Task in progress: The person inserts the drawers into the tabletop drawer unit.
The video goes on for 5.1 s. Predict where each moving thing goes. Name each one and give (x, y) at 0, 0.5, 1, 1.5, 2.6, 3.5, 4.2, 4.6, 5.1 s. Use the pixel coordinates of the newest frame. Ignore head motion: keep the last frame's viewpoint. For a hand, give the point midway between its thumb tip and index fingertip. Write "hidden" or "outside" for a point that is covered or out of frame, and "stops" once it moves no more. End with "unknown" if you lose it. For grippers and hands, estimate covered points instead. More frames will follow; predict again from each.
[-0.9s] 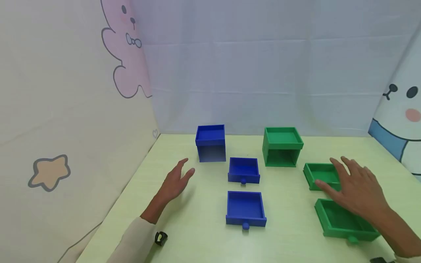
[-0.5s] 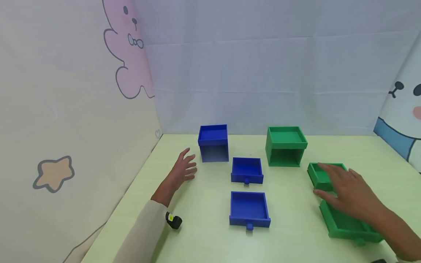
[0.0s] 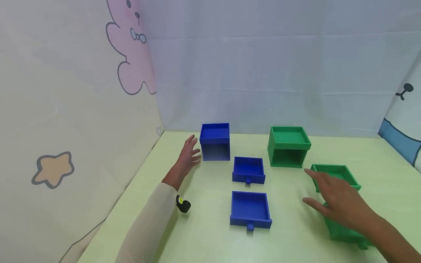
blue drawer with knob: (250, 209) (250, 209) (250, 209) (250, 209) (250, 206) (248, 203) (239, 204) (236, 204) (237, 201)
left hand: (195, 138) (201, 133) (202, 132) (202, 133) stops
right hand: (304, 186) (282, 198) (267, 214) (263, 229) (253, 233) (254, 224) (247, 224) (242, 226) (243, 221)

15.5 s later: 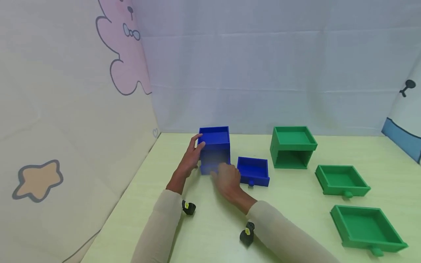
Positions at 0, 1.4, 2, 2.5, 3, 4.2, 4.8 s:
right hand: (215, 175) (214, 170) (213, 167) (213, 166) (213, 167) (223, 172) (236, 178)

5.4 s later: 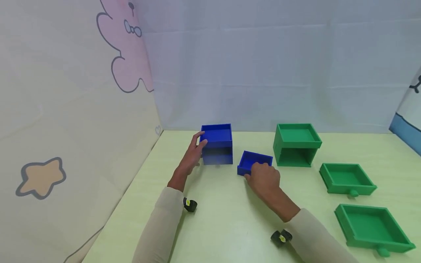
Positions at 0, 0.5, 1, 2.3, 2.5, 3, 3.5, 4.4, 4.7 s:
blue drawer with knob: (255, 164) (256, 163) (257, 163) (257, 161) (257, 160) (257, 159) (251, 158) (249, 159) (248, 160)
right hand: (250, 178) (254, 178) (257, 176) (258, 173) (258, 172) (257, 171) (253, 172) (250, 174) (249, 174)

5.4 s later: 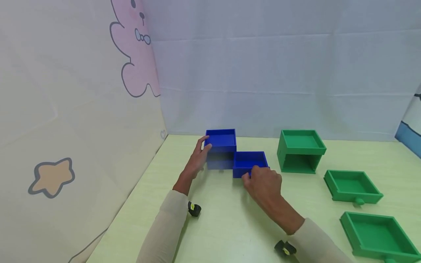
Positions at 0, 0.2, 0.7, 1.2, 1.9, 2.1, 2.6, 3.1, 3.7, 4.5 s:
blue drawer with knob: (251, 164) (248, 166) (244, 168) (237, 170) (231, 171) (229, 171) (224, 170) (223, 169) (222, 167) (221, 166)
right hand: (251, 179) (249, 180) (245, 183) (239, 186) (234, 186) (232, 186) (228, 186) (227, 185) (225, 182) (224, 181)

